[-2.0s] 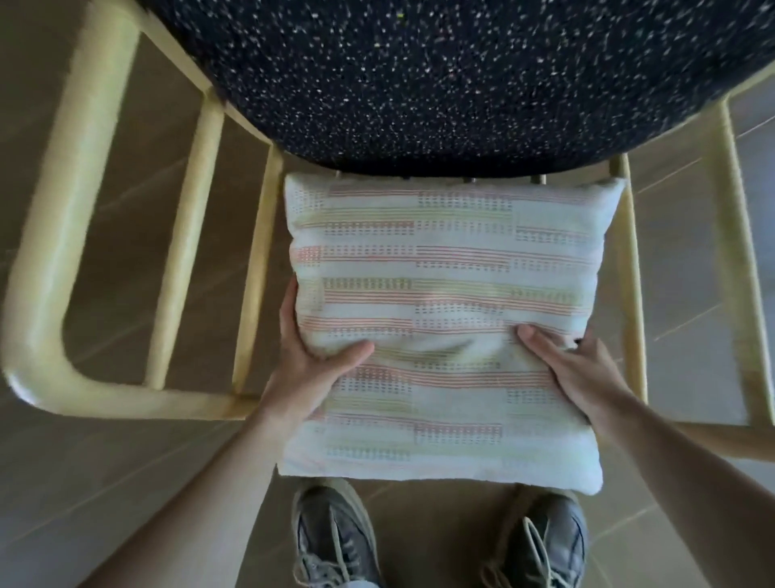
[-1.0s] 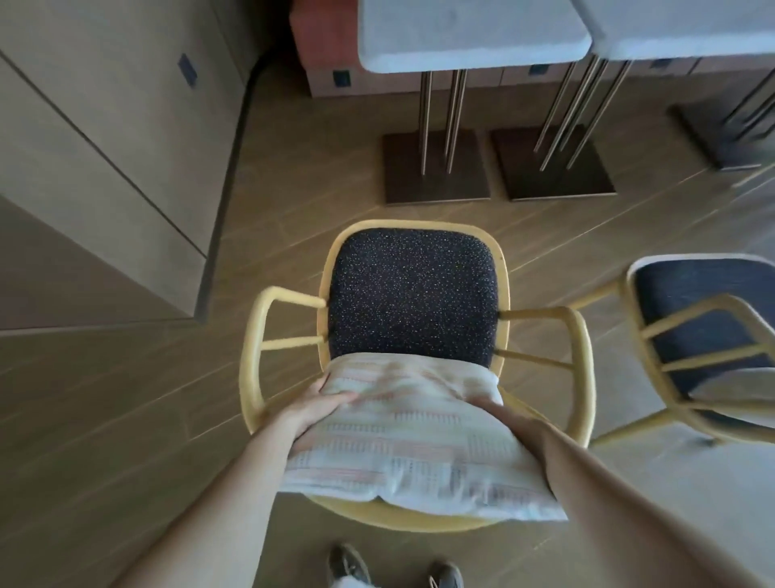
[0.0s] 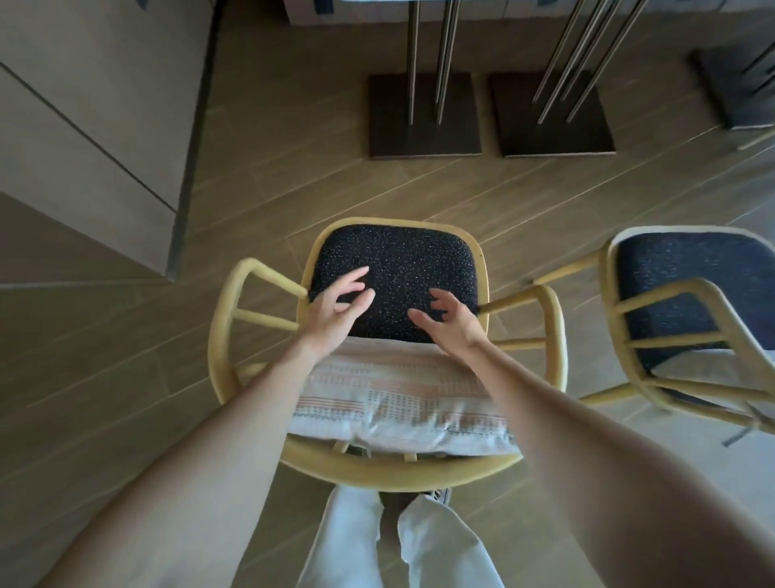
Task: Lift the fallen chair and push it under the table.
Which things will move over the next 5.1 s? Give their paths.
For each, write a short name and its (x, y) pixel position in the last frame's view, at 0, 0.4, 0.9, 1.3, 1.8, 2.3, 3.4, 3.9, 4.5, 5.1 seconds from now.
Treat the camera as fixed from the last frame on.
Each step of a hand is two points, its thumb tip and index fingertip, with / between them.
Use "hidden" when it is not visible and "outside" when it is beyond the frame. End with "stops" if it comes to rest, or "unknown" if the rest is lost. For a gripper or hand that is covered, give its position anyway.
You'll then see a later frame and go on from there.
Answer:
wooden armchair with dark seat and striped cushion: (392, 346) (392, 346) (385, 344) (396, 311) (411, 210) (432, 141) (422, 128) stops
left hand: (372, 285)/(371, 267) (368, 383)/(367, 333) (354, 481)/(352, 438) (364, 421)/(357, 407) (390, 268)/(376, 263) (420, 174)/(404, 170) (446, 78)/(433, 73) outside unknown
right hand: (408, 309)/(430, 291) (399, 399)/(421, 341) (377, 482)/(392, 451) (408, 413)/(420, 412) (427, 262)/(436, 269) (451, 171)/(460, 180) (443, 71)/(449, 59) outside unknown

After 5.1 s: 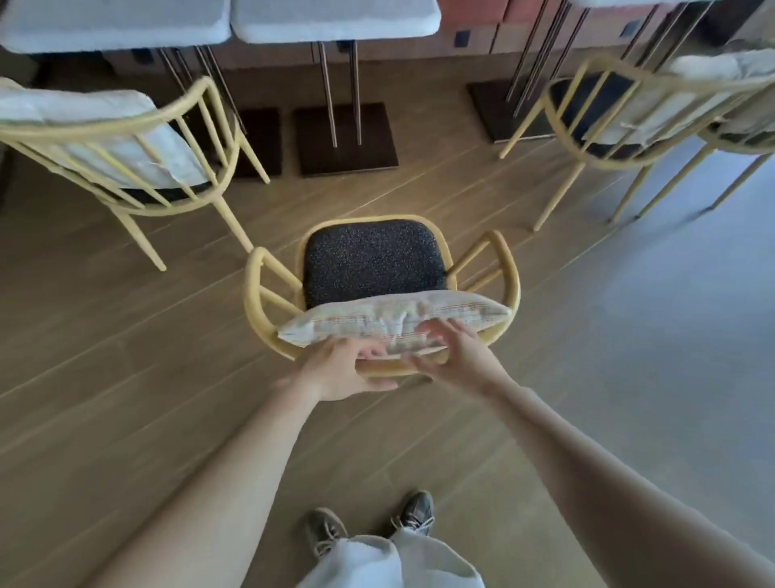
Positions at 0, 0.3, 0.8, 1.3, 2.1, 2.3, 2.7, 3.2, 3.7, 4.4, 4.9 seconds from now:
wooden armchair with dark seat and striped cushion: (127, 158) (127, 158) (127, 158) (127, 158) (127, 158) (127, 158) (127, 158) (127, 158) (127, 158) (127, 158) (143, 146)
wooden armchair with dark seat and striped cushion: (381, 297) (380, 299) (369, 249) (370, 179) (362, 140) stops
left hand: (406, 383)/(389, 355) (383, 374)/(378, 353) (360, 293)/(359, 281) (353, 185)/(351, 183) (347, 129)/(344, 133) (347, 130)/(344, 134) (356, 99)/(349, 109) outside outside (26, 151)/(40, 138) (52, 150)/(53, 156)
right hand: (401, 357)/(413, 331) (410, 370)/(412, 358) (397, 280)/(390, 284) (389, 177)/(383, 184) (379, 122)/(371, 131) (379, 122)/(371, 131) (355, 99)/(363, 105) outside outside (31, 137)/(54, 131) (80, 148)/(95, 155)

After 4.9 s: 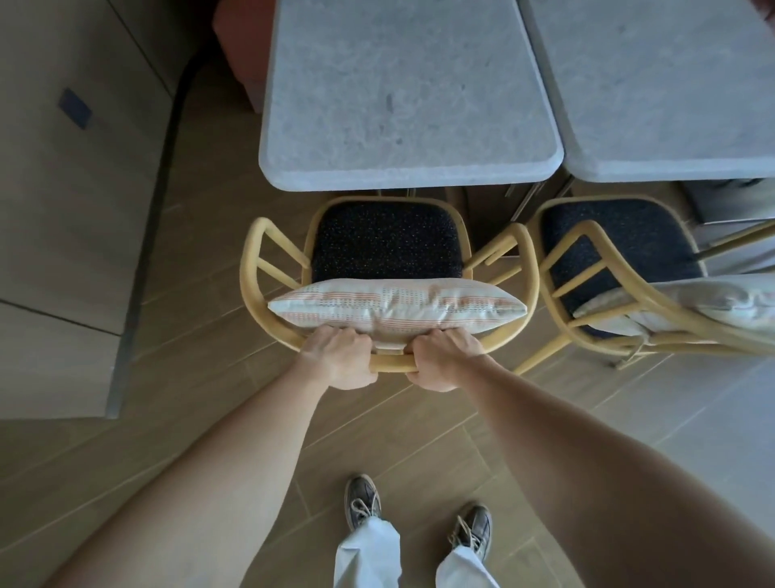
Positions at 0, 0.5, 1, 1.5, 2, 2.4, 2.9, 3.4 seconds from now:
wooden armchair with dark seat and striped cushion: (389, 282) (404, 317) (405, 315) (383, 321) stops
wooden armchair with dark seat and striped cushion: (648, 285) (648, 285) (648, 285) (648, 285) (648, 285) (648, 285) (655, 279) (656, 313)
left hand: (372, 367)/(359, 363) (402, 417)/(388, 411) (442, 423)/(407, 402) (662, 251)/(663, 217) outside outside outside/(749, 347) outside/(761, 399)
right hand: (409, 365)/(413, 362) (439, 415)/(443, 410) (433, 431)/(440, 406) outside outside outside outside outside

